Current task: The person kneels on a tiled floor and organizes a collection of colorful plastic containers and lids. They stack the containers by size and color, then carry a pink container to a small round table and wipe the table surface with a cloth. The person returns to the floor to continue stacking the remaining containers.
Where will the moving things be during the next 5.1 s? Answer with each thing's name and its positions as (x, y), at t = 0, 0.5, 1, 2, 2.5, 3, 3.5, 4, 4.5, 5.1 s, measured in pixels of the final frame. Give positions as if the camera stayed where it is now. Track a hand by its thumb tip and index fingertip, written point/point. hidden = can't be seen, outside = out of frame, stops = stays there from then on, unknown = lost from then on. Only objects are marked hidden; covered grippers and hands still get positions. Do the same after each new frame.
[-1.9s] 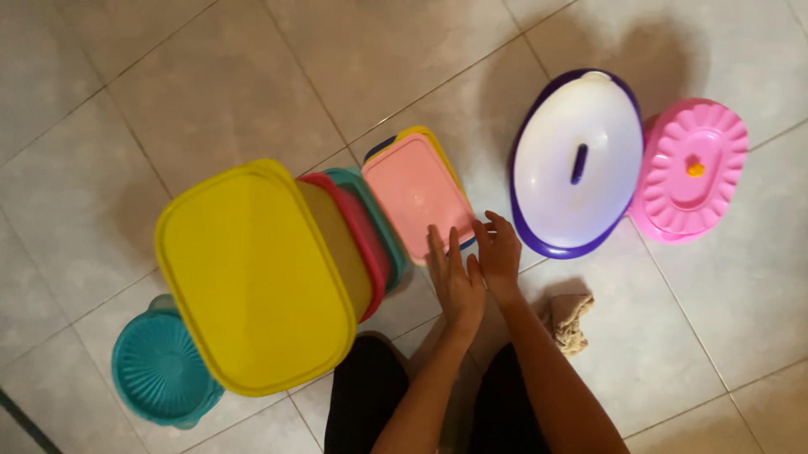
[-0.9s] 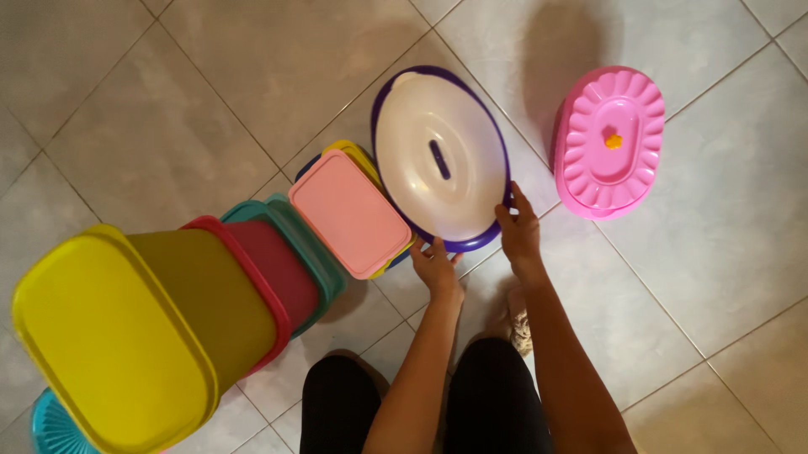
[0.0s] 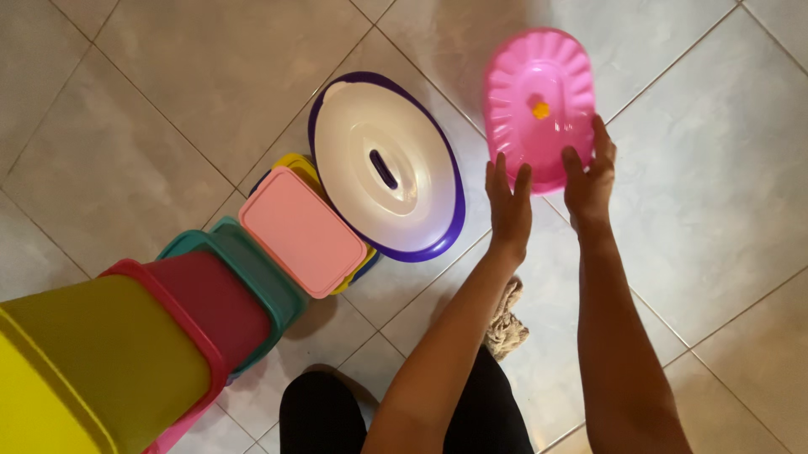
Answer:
pink oval container with fluted lid: (540, 111) (480, 110) (477, 116) stops
stack of round containers with teal lid: outside outside outside outside (89, 436) (123, 406) (86, 438) stops
tall pink square container: (177, 433) (177, 433) (177, 433) (177, 433) (177, 433) (177, 433) (177, 433) (128, 423) (120, 448) (120, 448)
left hand: (528, 167)/(502, 153) (493, 189)/(464, 171) (394, 384)/(391, 345) outside (181, 419)/(184, 396) (198, 370)/(213, 352) (182, 453)/(203, 432) (172, 438)/(170, 442) (217, 420)/(207, 409) (383, 453)/(386, 423)
right hand: (566, 153)/(591, 118) (524, 140)/(543, 106) (413, 359)/(405, 329) outside (218, 404)/(227, 368) (228, 390)/(232, 358) (247, 391)/(259, 359) (175, 450)/(183, 416) (271, 449)/(275, 417) (406, 428)/(406, 402)

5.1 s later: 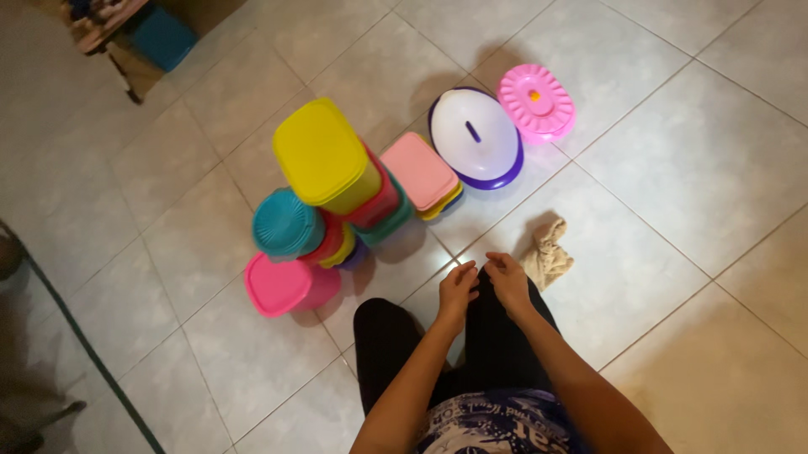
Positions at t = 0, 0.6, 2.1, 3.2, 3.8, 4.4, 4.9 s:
tall pink square container: (287, 284) (287, 284) (287, 284) (287, 284) (285, 273) (248, 289) outside
beige cloth: (548, 255) (550, 244) (424, 309) (340, 303) (333, 305) (309, 320) (134, 260)
left hand: (474, 270)/(474, 263) (482, 248)/(482, 247) (379, 296)/(408, 285) (303, 288)/(294, 279) (266, 297)/(262, 295) (227, 323)/(225, 321) outside
right hand: (488, 264)/(488, 254) (529, 247)/(551, 227) (426, 293)/(416, 284) (325, 282)/(323, 272) (312, 279)/(320, 271) (280, 290)/(289, 283) outside/(60, 188)

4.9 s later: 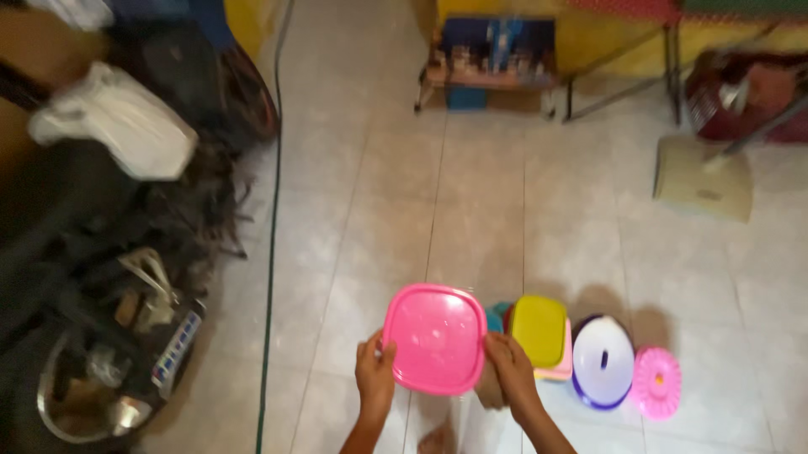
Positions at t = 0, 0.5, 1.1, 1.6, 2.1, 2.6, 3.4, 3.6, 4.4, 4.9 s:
tall pink square container: (434, 339) (481, 368) (428, 265) (338, 154) (346, 45) outside outside outside outside outside
beige cloth: (490, 388) (571, 439) (512, 297) (398, 163) (400, 38) outside outside outside hidden hidden
left hand: (394, 344)/(386, 329) (415, 374)/(409, 342) (365, 280)/(368, 264) (289, 176)/(292, 164) (301, 67)/(304, 65) (311, 1)/(309, 1) outside outside outside outside
right hand: (492, 339)/(489, 338) (544, 386)/(548, 353) (484, 261)/(492, 246) (378, 151)/(393, 138) (381, 35)/(390, 25) outside outside outside outside outside

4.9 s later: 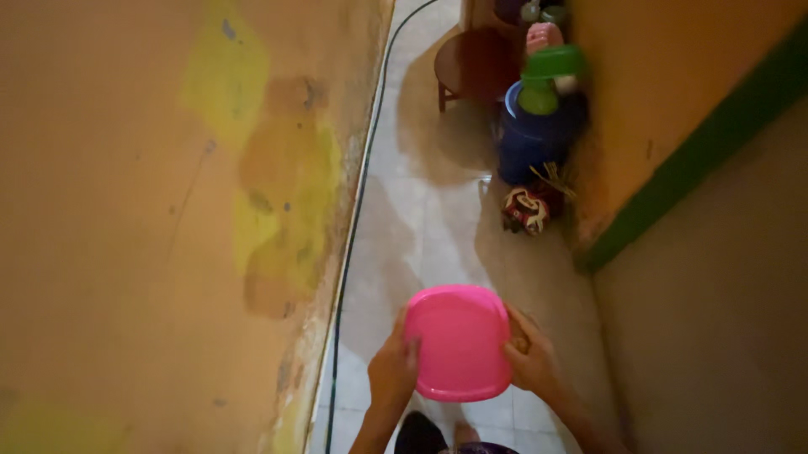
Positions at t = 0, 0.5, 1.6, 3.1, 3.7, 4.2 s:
tall pink square container: (458, 343) (406, 185) (420, 26) (457, 26) (467, 42) (466, 42)
left hand: (420, 334)/(405, 304) (375, 172)/(368, 152) (403, 18)/(398, 12) (445, 16)/(447, 13) (454, 30)/(457, 26) (454, 28)/(457, 23)
right hand: (506, 344)/(507, 308) (442, 188)/(449, 164) (443, 21)/(452, 10) (466, 30)/(477, 26) (477, 45)/(486, 41) (476, 44)/(486, 37)

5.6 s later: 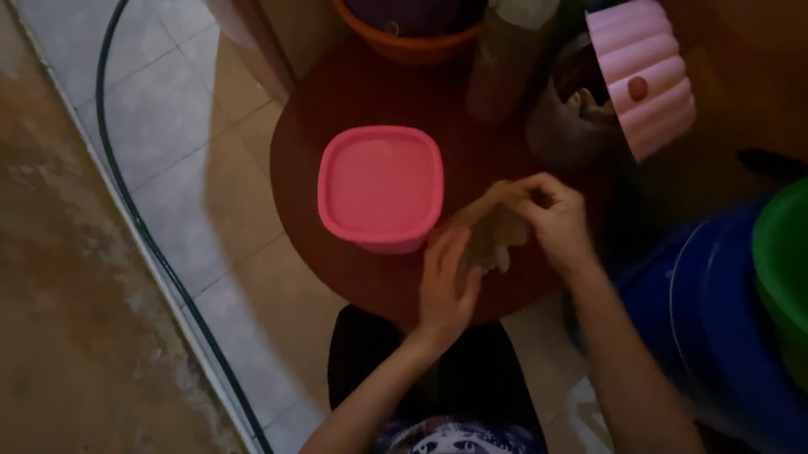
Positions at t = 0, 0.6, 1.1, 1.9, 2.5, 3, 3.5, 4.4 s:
tall pink square container: (381, 187) (381, 187) (381, 187) (381, 187) (381, 187) (381, 187) (381, 187) (392, 202)
beige cloth: (486, 232) (543, 166) (489, 211) (492, 164) (472, 165) (442, 130) (390, 108) (349, 128)
left hand: (475, 268)/(466, 235) (484, 236)/(489, 224) (487, 259)/(486, 233) (469, 255)/(468, 235) (334, 181)/(322, 160) (347, 133)/(349, 125) (376, 107)/(369, 84) (340, 155)/(326, 131)
right hand: (512, 198)/(510, 190) (582, 123)/(581, 112) (496, 225)/(509, 199) (472, 153)/(481, 129) (437, 173)/(440, 150) (418, 112)/(425, 93) (374, 97)/(374, 81) (415, 133)/(409, 130)

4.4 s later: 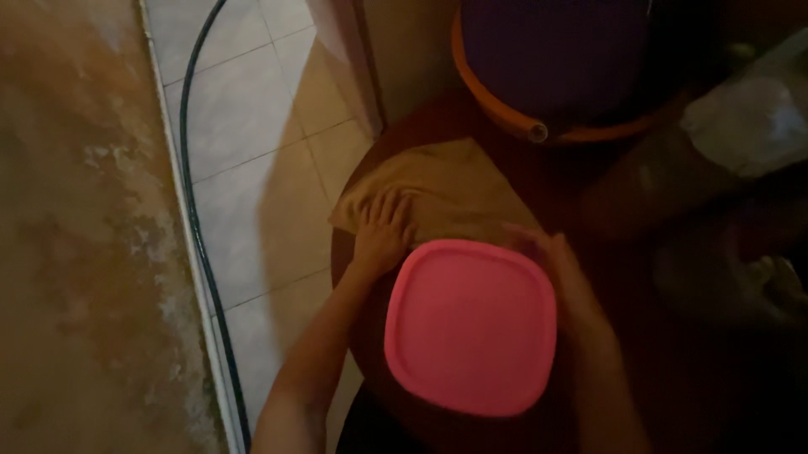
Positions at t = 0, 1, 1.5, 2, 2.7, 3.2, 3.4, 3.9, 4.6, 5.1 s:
tall pink square container: (470, 328) (579, 239) stops
beige cloth: (432, 195) (404, 244) (401, 213) (409, 153) (373, 205) (412, 310) (445, 283) (411, 309) (483, 400) (634, 390)
left hand: (414, 224)/(405, 193) (402, 275)/(383, 247) (406, 213)/(391, 182) (423, 152)/(414, 123) (389, 225)/(364, 203) (427, 388)/(411, 354) (446, 364)/(437, 331) (452, 422)/(455, 405) (475, 448)/(461, 393) (588, 450)/(581, 393)
right hand: (520, 250)/(510, 236) (689, 279)/(700, 276) (425, 186)/(467, 175) (429, 105)/(464, 91) (359, 183)/(357, 166) (398, 312)/(394, 286) (431, 271)/(436, 245) (447, 261)/(457, 236) (482, 341)/(499, 310) (615, 369)/(648, 346)

